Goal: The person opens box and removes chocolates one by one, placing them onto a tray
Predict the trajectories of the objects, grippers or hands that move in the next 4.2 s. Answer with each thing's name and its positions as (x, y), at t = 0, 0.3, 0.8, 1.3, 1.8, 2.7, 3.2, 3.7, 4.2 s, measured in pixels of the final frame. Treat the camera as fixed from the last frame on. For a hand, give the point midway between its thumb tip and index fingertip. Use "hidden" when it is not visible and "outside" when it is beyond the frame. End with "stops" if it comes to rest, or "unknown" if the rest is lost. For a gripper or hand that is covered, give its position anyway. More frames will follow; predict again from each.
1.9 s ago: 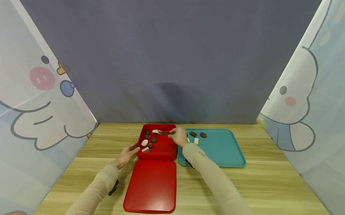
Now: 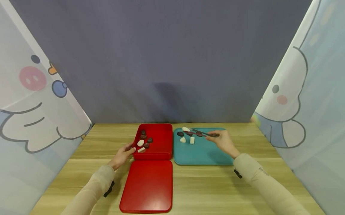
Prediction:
dark tongs: (203, 134) (209, 136) (216, 139) (217, 142) (216, 143) (215, 142) (200, 130) (181, 132) (172, 135)
white oval chocolate: (186, 129) (192, 131) (199, 134) (202, 138) stops
right hand: (207, 138) (214, 141) (222, 144) (222, 147) (222, 149) (222, 147) (205, 135) (185, 136) (175, 139)

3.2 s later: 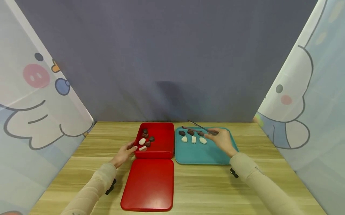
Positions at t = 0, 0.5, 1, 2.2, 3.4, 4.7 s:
dark tongs: (201, 129) (182, 131) (173, 134) (162, 138) (164, 135) (187, 127)
dark heart-shaped chocolate: (151, 139) (151, 139) (151, 139) (151, 139) (152, 135) (172, 126)
right hand: (206, 135) (187, 135) (177, 138) (164, 141) (167, 138) (192, 132)

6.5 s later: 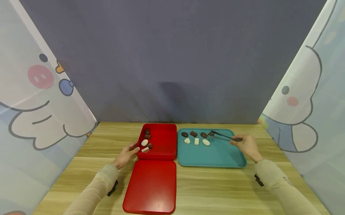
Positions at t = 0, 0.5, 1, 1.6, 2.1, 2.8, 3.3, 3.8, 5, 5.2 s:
dark tongs: (226, 137) (231, 141) (231, 142) (230, 142) (230, 142) (212, 132) (184, 134) (166, 142) (158, 148) (157, 148)
right hand: (233, 142) (238, 146) (238, 147) (237, 147) (238, 146) (218, 137) (189, 139) (171, 145) (160, 151) (161, 151)

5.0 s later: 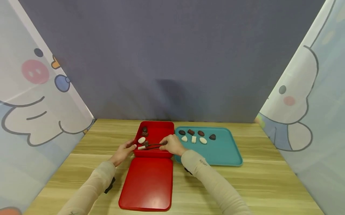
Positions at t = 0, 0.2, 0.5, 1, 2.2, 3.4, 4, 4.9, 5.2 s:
dark tongs: (155, 146) (154, 146) (155, 146) (162, 141) (183, 136) (200, 141) (200, 144) stops
white rectangular chocolate: (142, 148) (140, 147) (141, 147) (146, 141) (167, 135) (184, 139) (183, 142) stops
right hand: (158, 148) (158, 149) (158, 148) (165, 145) (189, 141) (208, 146) (207, 148) stops

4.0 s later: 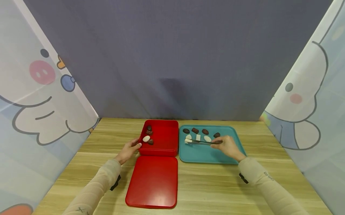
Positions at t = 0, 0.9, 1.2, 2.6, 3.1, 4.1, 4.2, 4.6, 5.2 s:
dark tongs: (205, 143) (204, 144) (204, 144) (200, 130) (187, 128) (168, 137) (166, 138) (164, 141) (162, 142)
right hand: (212, 147) (211, 149) (211, 149) (206, 135) (192, 132) (172, 141) (171, 142) (168, 144) (165, 144)

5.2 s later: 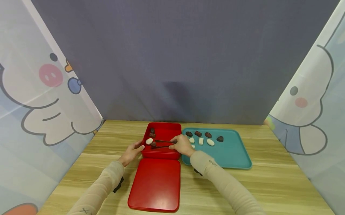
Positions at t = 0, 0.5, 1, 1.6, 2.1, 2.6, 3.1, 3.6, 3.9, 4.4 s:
dark tongs: (165, 144) (165, 143) (165, 143) (165, 143) (167, 142) (171, 141) (177, 135) (186, 132) (192, 132) (204, 135)
brown rounded chocolate: (154, 144) (154, 144) (153, 144) (154, 144) (156, 143) (157, 140) (162, 135) (170, 130) (175, 129) (186, 131)
right hand: (168, 147) (168, 147) (168, 146) (168, 147) (171, 145) (174, 144) (181, 139) (191, 136) (198, 137) (210, 140)

